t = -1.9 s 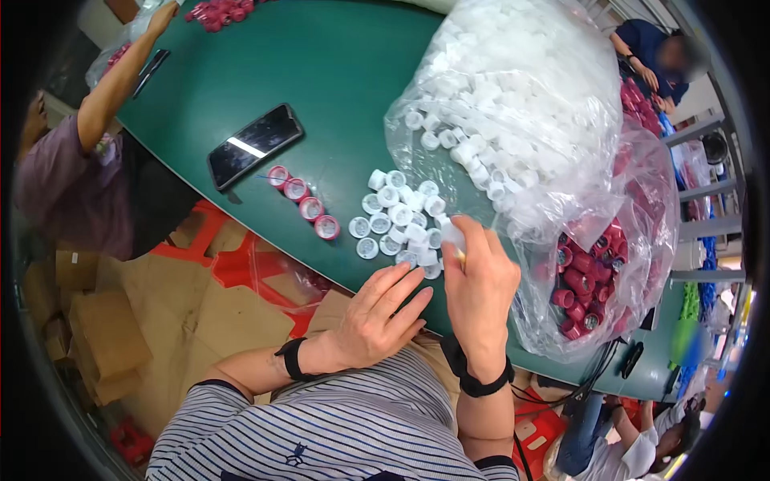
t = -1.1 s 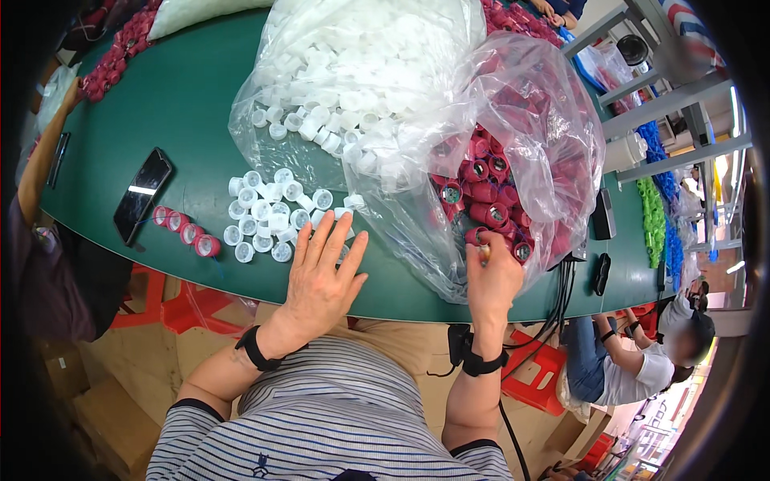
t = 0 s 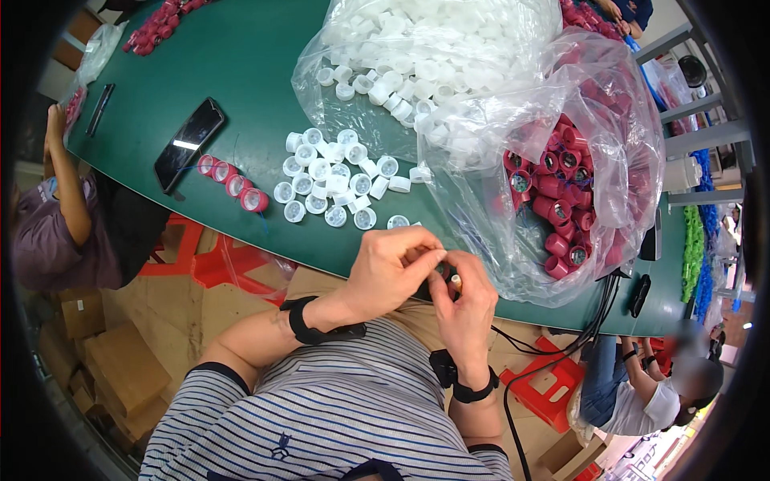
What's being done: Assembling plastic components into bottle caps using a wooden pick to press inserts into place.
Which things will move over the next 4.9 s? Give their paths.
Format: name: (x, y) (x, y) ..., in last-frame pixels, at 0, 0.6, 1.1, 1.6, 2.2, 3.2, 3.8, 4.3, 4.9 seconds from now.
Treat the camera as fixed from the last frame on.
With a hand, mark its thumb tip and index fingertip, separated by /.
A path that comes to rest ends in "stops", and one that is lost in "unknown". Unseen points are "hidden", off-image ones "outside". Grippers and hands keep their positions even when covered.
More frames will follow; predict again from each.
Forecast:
white plastic insert: (416, 226) (416, 226) (422, 232) (419, 243) (420, 246) (412, 256) (412, 259) stops
left hand: (440, 257)/(438, 250) (424, 260)/(423, 258) (414, 243)/(429, 213) (414, 257)/(423, 227) (402, 245)/(423, 233) (396, 253)/(410, 242) (401, 267)/(409, 248) stops
right hand: (434, 275)/(443, 254) (433, 268)/(439, 255) (452, 261)/(456, 256) (441, 263)/(447, 259) (433, 267)/(436, 262) (428, 269)/(432, 267) (426, 268)/(431, 268) unknown

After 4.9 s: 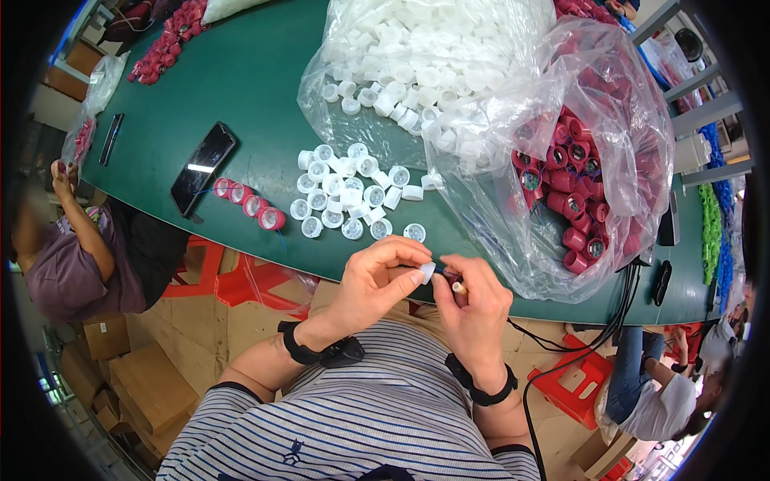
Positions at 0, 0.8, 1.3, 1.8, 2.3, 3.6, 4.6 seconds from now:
wooden pick: (460, 289) (494, 297) (461, 298) (450, 302) hidden (453, 313) (479, 306)
red bottle cap: (451, 273) (460, 281) (446, 283) (437, 286) hidden (448, 284) (457, 289)
white plastic insert: (426, 272) (434, 271) (432, 274) (428, 274) (428, 273) (447, 279) (460, 288)
left hand: (417, 276)/(427, 258) (428, 280)/(433, 261) (424, 277)/(430, 263) (420, 274)/(428, 255) (423, 275)/(422, 233) (455, 290)/(448, 239) (443, 297)/(455, 268)
right hand: (440, 278)/(446, 274) (467, 283)/(477, 263) (449, 280)/(453, 271) (444, 288)/(448, 281) unknown

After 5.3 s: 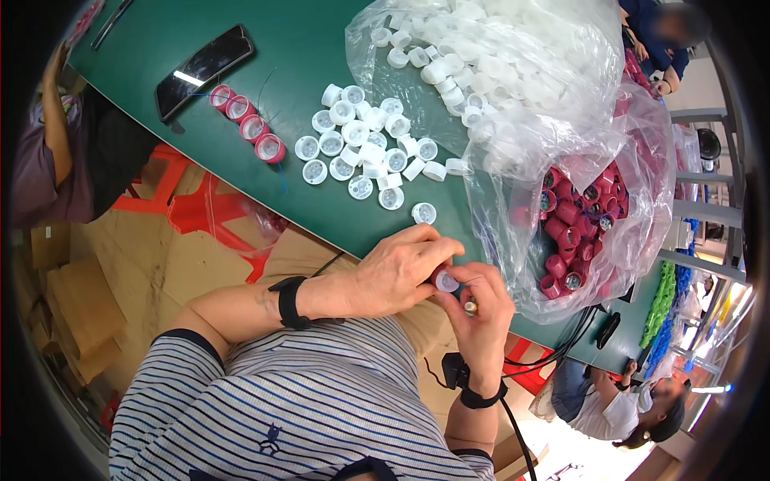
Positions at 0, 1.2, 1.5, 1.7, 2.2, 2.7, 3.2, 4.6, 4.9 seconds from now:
wooden pick: (470, 307) (461, 287) (477, 305) (536, 332) (499, 319) (499, 301) (473, 287) hidden (482, 296)
left hand: (433, 283)/(460, 250) (427, 284)/(439, 274) (428, 289)/(435, 274) (430, 285)/(439, 273) (430, 286)/(437, 277) (441, 288)/(440, 268) stops
right hand: (440, 294)/(453, 267) (436, 289)/(452, 269) (439, 303)/(460, 269) (533, 310)/(511, 295) (582, 342)/(562, 313) (590, 344)/(546, 325) (555, 297)/(503, 285) (498, 299)/(451, 292) (567, 310)/(507, 308)

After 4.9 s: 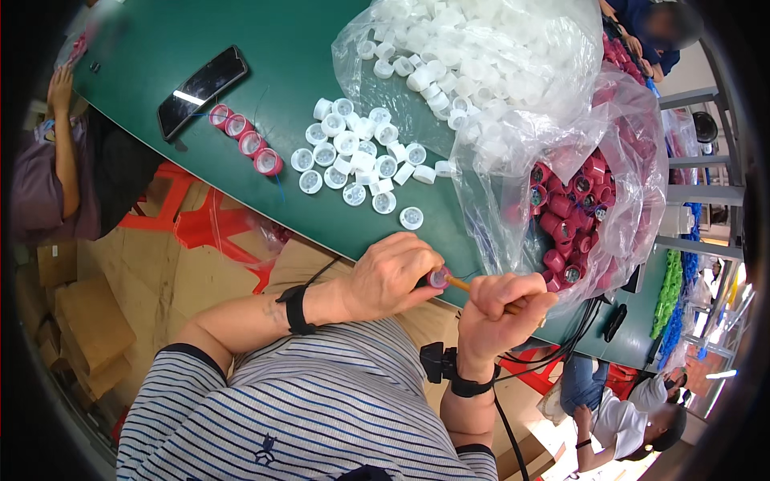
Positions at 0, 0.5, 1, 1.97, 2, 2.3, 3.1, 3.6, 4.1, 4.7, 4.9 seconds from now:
wooden pick: (475, 291) (475, 290) (475, 290) (549, 298) (556, 293) (530, 230) (467, 287) (465, 283) (462, 289) stops
red bottle cap: (437, 278) (442, 286) (370, 270) (250, 162) stops
white plastic insert: (438, 278) (442, 284) (368, 269) (248, 161) stops
red bottle cap: hidden hidden hidden hidden hidden (530, 235) (462, 266) (453, 266) (465, 282) stops
left hand: (434, 289)/(438, 265) (442, 288)/(439, 271) (380, 274)/(366, 261) (401, 239)/(418, 213) (400, 239)/(418, 215) (403, 241)/(423, 219) (462, 282)/(469, 253) (457, 256)/(453, 253) (448, 253)/(445, 250) (442, 251)/(436, 253) (436, 251)/(429, 252)
right hand: (561, 299)/(501, 301) (524, 297)/(471, 297) (556, 294)/(510, 303) (531, 266)/(532, 263) (544, 266)/(547, 262) (518, 227)/(534, 214) (443, 269)/(468, 254) (437, 277)/(462, 257) (445, 263)/(459, 250) (445, 262)/(454, 259) (442, 262)/(449, 259)

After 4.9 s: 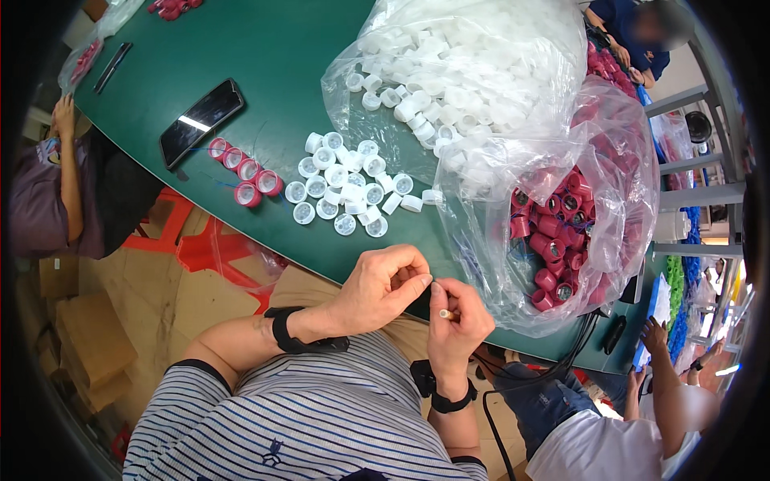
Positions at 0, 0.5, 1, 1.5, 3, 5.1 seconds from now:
white plastic insert: hidden (414, 265) (426, 276) (426, 281) (421, 281) (420, 285)
left hand: (425, 276)/(418, 276) (402, 274)/(414, 252) (416, 269)/(429, 264) (415, 271)/(428, 269) (414, 271)/(425, 275) (415, 268)/(429, 277)

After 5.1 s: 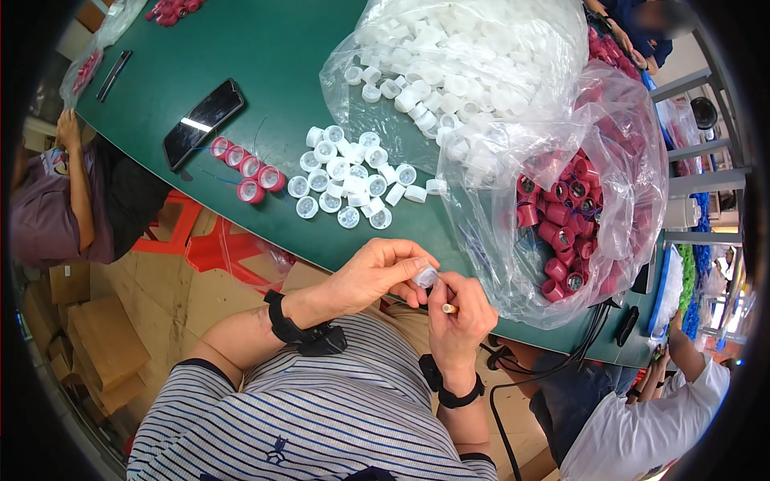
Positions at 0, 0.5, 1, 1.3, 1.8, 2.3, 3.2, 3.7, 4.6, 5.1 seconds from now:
wooden pick: (450, 309) (451, 308) (444, 304) (448, 311) (455, 316) (455, 308) (457, 302) (441, 306) (454, 295) (456, 293)

